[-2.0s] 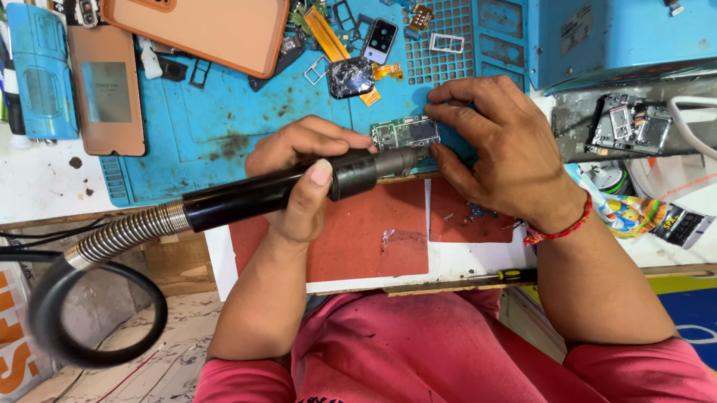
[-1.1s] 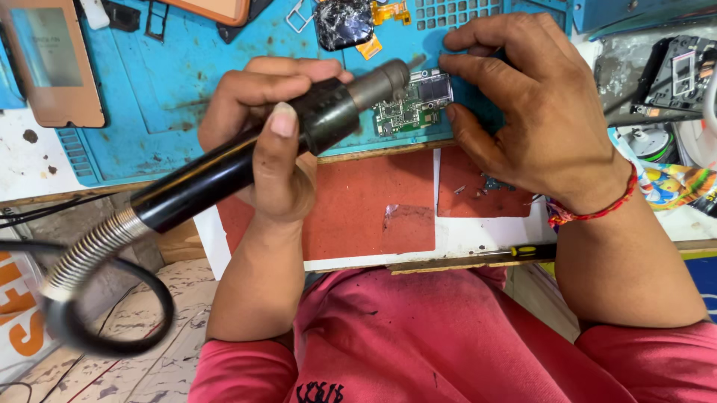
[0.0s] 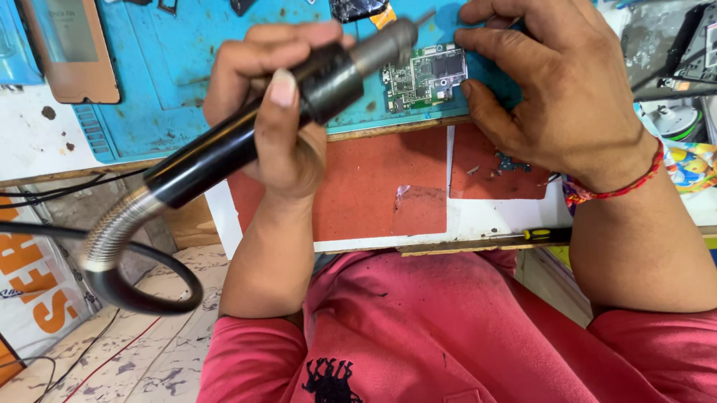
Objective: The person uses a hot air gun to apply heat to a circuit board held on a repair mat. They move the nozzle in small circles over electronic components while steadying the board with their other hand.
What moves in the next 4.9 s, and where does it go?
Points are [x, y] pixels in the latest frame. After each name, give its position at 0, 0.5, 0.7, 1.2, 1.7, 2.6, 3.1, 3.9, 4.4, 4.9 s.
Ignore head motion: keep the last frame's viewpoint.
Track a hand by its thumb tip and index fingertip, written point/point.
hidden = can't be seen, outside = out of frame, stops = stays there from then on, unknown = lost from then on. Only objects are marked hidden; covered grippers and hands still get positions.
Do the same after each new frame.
left hand: [291, 90]/[308, 63] [305, 89]/[322, 67] [317, 94]/[333, 78] [318, 97]/[331, 80] [317, 99]/[330, 80] [313, 98]/[328, 81] [318, 114]/[333, 89] [318, 114]/[330, 86] [310, 109]/[324, 81] [304, 96]/[317, 76]
right hand: [480, 82]/[471, 42] [484, 87]/[473, 39] [478, 86]/[465, 36] [476, 87]/[465, 41] [477, 89]/[467, 39] [470, 89]/[468, 31] [468, 93]/[463, 41] [468, 89]/[463, 41] stops

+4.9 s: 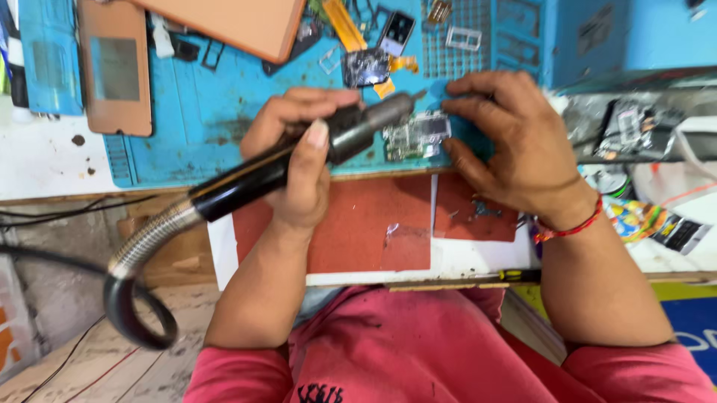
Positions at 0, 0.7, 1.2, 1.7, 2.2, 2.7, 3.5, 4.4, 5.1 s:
left hand: [326, 135]/[335, 121] [342, 152]/[350, 137] [335, 146]/[343, 132] [336, 150]/[344, 136] [329, 144]/[338, 133] [336, 150]/[344, 133] [329, 146]/[337, 131] [340, 154]/[345, 137] [338, 144]/[344, 130]

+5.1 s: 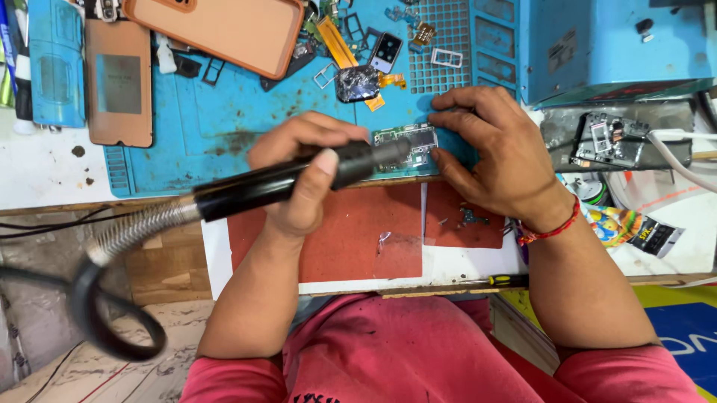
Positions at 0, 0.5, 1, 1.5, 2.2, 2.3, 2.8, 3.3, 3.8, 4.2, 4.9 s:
left hand: [334, 153]/[339, 140] [318, 145]/[329, 136] [310, 139]/[324, 131] [321, 145]/[331, 136] [332, 150]/[339, 133] [337, 156]/[343, 141] [337, 158]/[343, 143] [335, 161]/[340, 143] [321, 149]/[326, 134] [322, 156]/[332, 141] [318, 146]/[326, 131]

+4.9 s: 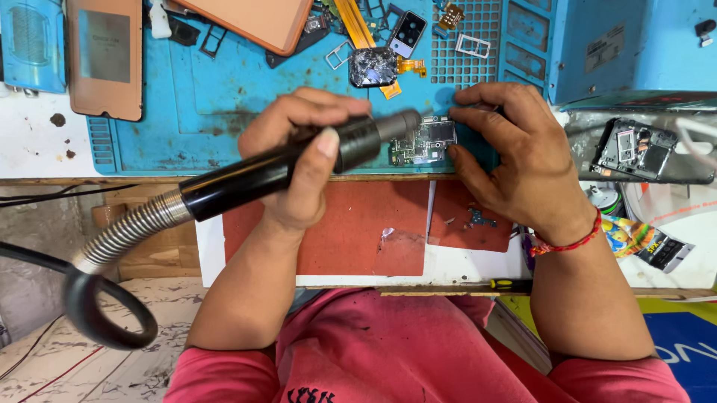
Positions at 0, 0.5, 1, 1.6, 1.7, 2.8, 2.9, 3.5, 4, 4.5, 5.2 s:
left hand: [333, 142]/[341, 125] [341, 149]/[346, 128] [338, 148]/[351, 134] [340, 143]/[347, 132] [342, 148]/[348, 134] [340, 138]/[346, 119] [347, 148]/[351, 133] [339, 149]/[347, 134] [329, 140]/[335, 127] [351, 147]/[352, 132] [348, 145]/[348, 120]

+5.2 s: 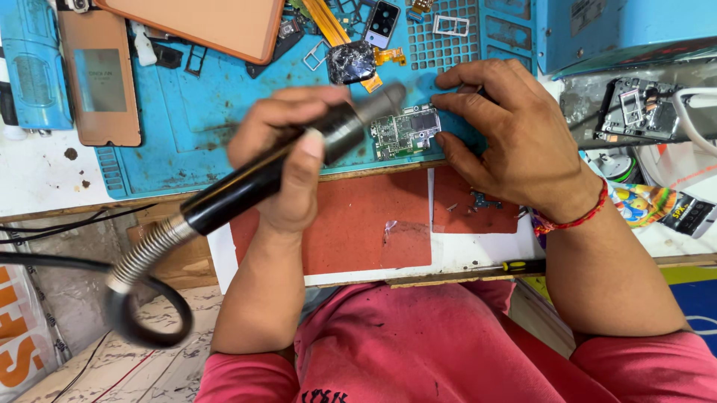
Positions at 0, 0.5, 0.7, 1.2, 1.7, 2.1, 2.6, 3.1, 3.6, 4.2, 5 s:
left hand: [320, 141]/[321, 115] [327, 143]/[328, 126] [327, 148]/[334, 132] [312, 145]/[319, 130] [313, 142]/[321, 125] [318, 141]/[328, 128] [330, 153]/[335, 134] [323, 155]/[330, 133] [319, 142]/[326, 118] [320, 148]/[327, 129] [320, 145]/[325, 124]

